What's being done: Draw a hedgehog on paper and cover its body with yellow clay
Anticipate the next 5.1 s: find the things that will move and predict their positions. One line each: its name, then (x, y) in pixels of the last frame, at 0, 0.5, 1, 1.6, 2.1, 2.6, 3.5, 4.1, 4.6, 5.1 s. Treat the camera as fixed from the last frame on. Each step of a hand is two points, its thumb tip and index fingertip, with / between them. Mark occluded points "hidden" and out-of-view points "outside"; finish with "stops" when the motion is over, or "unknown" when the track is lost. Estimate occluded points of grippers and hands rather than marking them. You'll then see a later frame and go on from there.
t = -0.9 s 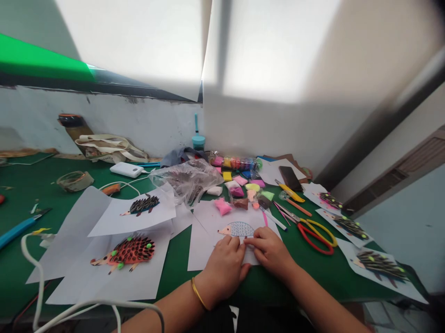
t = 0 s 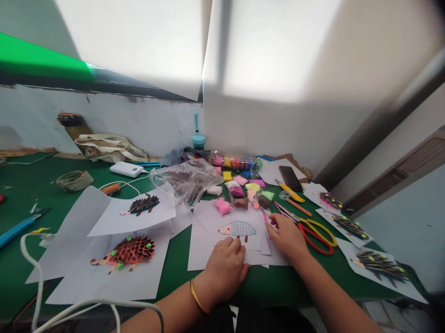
pink clay sculpting tool: (266, 218) (265, 220) (245, 248) (247, 236) (253, 242) (251, 243) (254, 233) stops
left hand: (246, 265)/(245, 253) (246, 270)/(244, 261) (244, 268)/(242, 263) (243, 268)/(243, 260) (244, 269)/(245, 255) (244, 269)/(246, 256) (251, 267)/(247, 253) (254, 266)/(249, 240) (256, 260)/(249, 237) (255, 257)/(249, 238)
right hand: (267, 224)/(267, 221) (275, 228)/(269, 225) (253, 246)/(250, 250) (255, 238)/(248, 237) (261, 242)/(254, 243) (255, 241)/(251, 243) (260, 236)/(257, 239) stops

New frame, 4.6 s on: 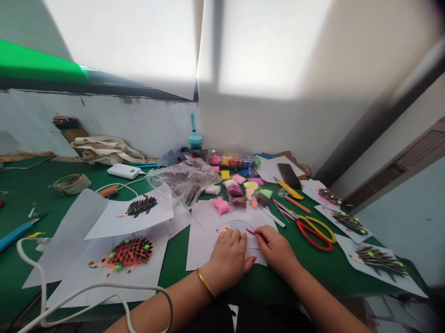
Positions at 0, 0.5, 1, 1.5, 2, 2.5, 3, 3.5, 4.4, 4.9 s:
left hand: (254, 259)/(247, 236) (253, 255)/(247, 237) (254, 257)/(248, 236) (249, 254)/(247, 238) (253, 256)/(248, 237) (240, 257)/(240, 249) (243, 263)/(243, 249) (244, 265)/(245, 241) (256, 272)/(247, 235) (258, 267)/(247, 236)

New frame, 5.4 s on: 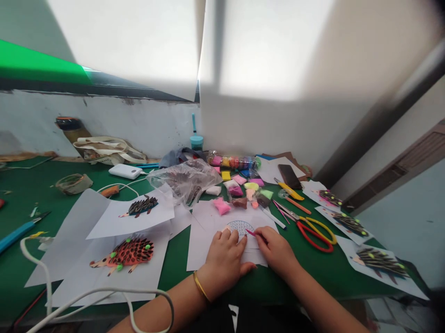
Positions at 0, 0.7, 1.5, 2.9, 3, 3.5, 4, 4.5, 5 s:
pink clay sculpting tool: (252, 232) (255, 228) (257, 218) (263, 224) stops
left hand: (254, 269)/(247, 239) (240, 247)/(237, 229) (231, 249)/(229, 228) (230, 248)/(229, 221) (230, 248)/(229, 221) (229, 247)/(229, 221) (228, 249)/(228, 220) (228, 247)/(229, 222) (228, 239)/(228, 223)
right hand: (257, 236)/(253, 237) (263, 233)/(255, 227) (266, 228)/(259, 223) (250, 245)/(238, 238) (250, 245)/(238, 238) (249, 245)/(237, 238) (259, 223)/(251, 206) (263, 227)/(254, 212) (261, 224)/(253, 212)

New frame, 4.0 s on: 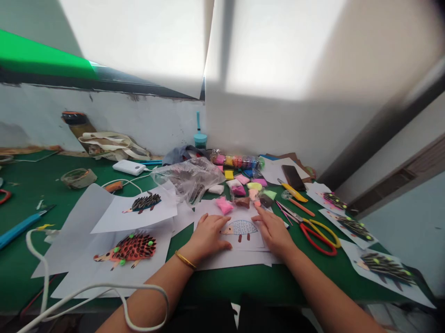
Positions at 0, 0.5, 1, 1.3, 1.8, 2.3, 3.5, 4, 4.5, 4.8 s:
brown clay packet: (241, 201) (241, 201) (241, 201) (241, 201) (244, 214) (243, 221) (241, 228) (245, 206) (241, 205) (241, 205)
left hand: (230, 248)/(231, 219) (231, 245)/(231, 221) (230, 238)/(231, 222) (229, 227)/(229, 222) (228, 221)/(229, 210) (230, 225)/(235, 215) (234, 228)/(241, 221) (232, 226)/(235, 218) (230, 226)/(234, 222) (228, 225)/(233, 221)
right hand: (262, 223)/(254, 205) (266, 227)/(257, 212) (264, 224)/(257, 212) (247, 207)/(243, 196) (247, 220)/(243, 209) (245, 226)/(242, 214) (241, 229)/(234, 219) (247, 211)/(243, 193) (265, 202)/(266, 195) (266, 203)/(268, 199)

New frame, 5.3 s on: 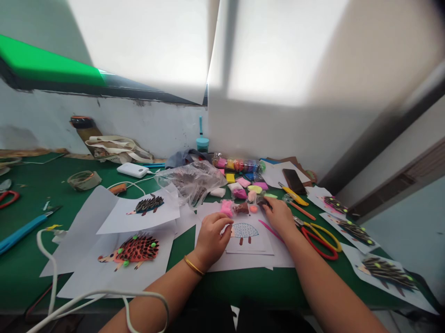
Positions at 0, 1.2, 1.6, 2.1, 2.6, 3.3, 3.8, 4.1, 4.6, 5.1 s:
green clay packet: (271, 195) (271, 195) (271, 195) (271, 195) (271, 195) (271, 195) (272, 193) (272, 192) (272, 191) (242, 227)
left hand: (229, 226)/(235, 223) (222, 218)/(226, 217) (218, 214)/(222, 215) (218, 214)/(221, 215) (224, 221)/(227, 221) (226, 226)/(228, 220) (226, 225)/(228, 219) (225, 225)/(228, 220) (226, 224)/(228, 220) (232, 226)/(234, 225)
right hand: (265, 205)/(264, 199) (256, 213)/(257, 215) (257, 213)/(255, 213) (256, 213)/(256, 215) (255, 210)/(254, 212) (256, 210)/(255, 210) (266, 196)/(263, 194) (267, 193)/(264, 192) (274, 196)/(272, 185) (245, 235)/(240, 217)

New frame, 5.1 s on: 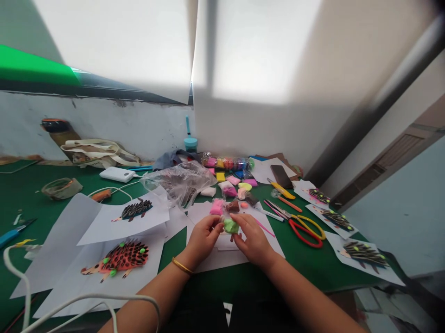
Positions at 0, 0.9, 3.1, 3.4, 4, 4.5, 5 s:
green clay packet: (231, 226) (234, 232) hidden hidden (260, 195) stops
white clay packet: (225, 185) (225, 185) hidden (223, 180) (246, 199) (246, 195) (245, 218)
left hand: (223, 225)/(224, 224) (229, 230)/(226, 230) (218, 222)/(221, 224) (217, 221)/(220, 223) (220, 219)/(223, 223) (233, 216)/(233, 210) (236, 215)/(237, 219)

